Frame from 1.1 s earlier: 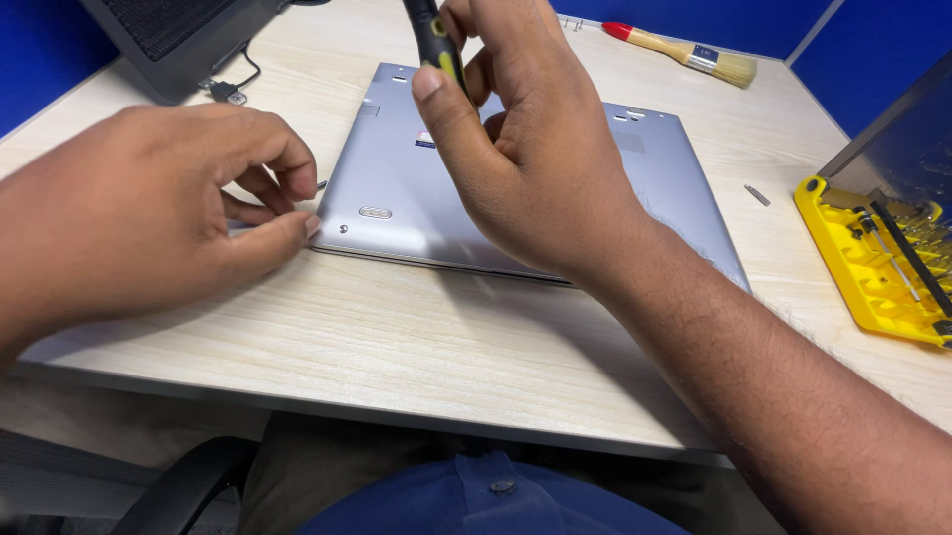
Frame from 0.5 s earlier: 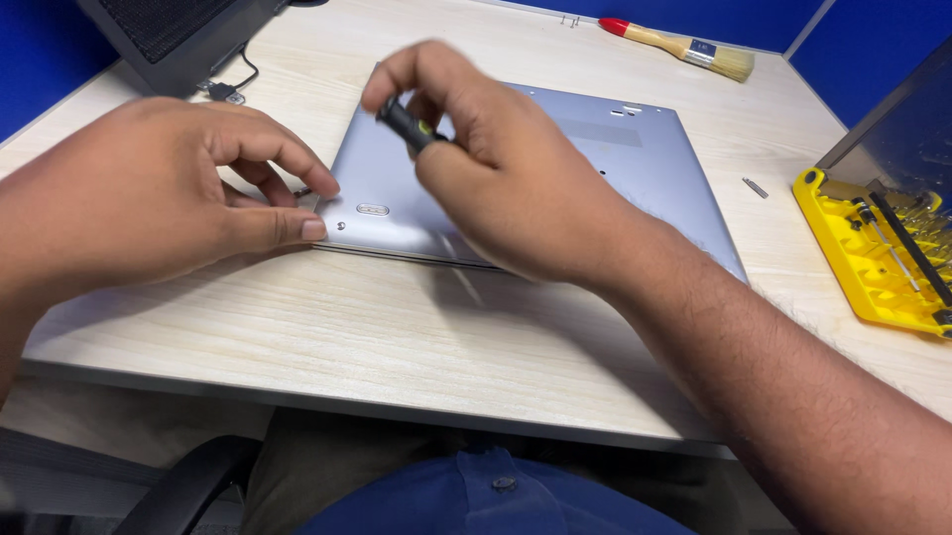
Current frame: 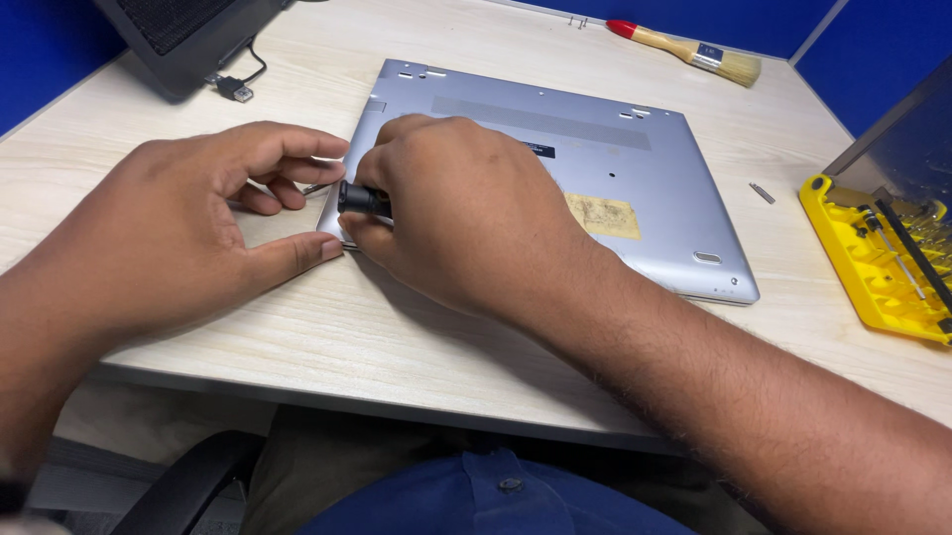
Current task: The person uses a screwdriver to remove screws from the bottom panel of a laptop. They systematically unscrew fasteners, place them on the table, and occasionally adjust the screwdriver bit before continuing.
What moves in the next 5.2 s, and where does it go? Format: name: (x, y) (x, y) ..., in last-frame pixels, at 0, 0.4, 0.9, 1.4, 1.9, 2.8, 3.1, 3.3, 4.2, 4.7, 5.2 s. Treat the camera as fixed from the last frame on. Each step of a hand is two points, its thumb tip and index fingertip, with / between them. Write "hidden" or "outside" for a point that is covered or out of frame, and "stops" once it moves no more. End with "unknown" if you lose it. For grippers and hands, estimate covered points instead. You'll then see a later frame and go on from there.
yellow and black screwdriver: (366, 201) (330, 219) (359, 199) (398, 206) (378, 198) (546, 12) (619, 73) (605, 80) (597, 85) (595, 82) (611, 143)
left hand: (342, 260)/(330, 157) (337, 261)/(317, 140) (338, 256)/(316, 136) (341, 254)/(311, 125) (338, 251)/(316, 122) (344, 246)/(314, 108) (373, 168)/(373, 128) (479, 121)/(487, 116) (525, 177)/(549, 143) (524, 175)/(546, 142) (525, 181)/(526, 159)
right hand: (351, 230)/(388, 207) (361, 247)/(391, 223) (372, 197)/(362, 167) (365, 233)/(371, 209) (358, 242)/(345, 215) (465, 33)/(491, 28) outside/(604, 5) outside (605, 13)/(623, 6) (615, 17)/(626, 8) (566, 182)/(568, 163)

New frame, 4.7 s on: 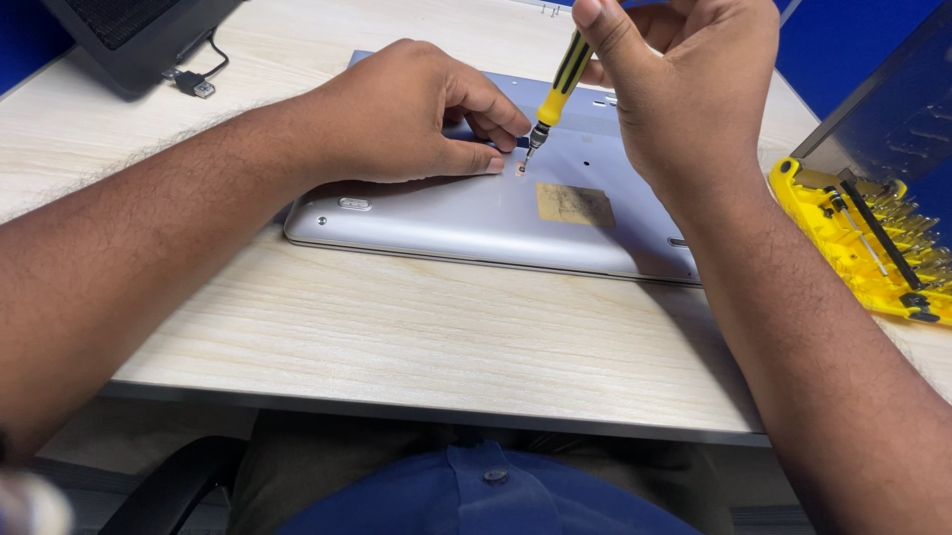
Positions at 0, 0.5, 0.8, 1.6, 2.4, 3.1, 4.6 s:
yellow and black screwdriver: (568, 71) (587, 134) (572, 143) (551, 135) (546, 136) (563, 128) (573, 84)
left hand: (502, 166)/(523, 133) (503, 172)/(503, 152) (503, 173)/(503, 152) (503, 170)/(505, 150) (501, 174)/(502, 150) stops
right hand: (586, 6)/outside (543, 173)/(545, 154) (527, 173)/(540, 158) (537, 176)/(556, 163) (536, 181)/(554, 165) (544, 162)/(550, 141) (582, 4)/(572, 25)

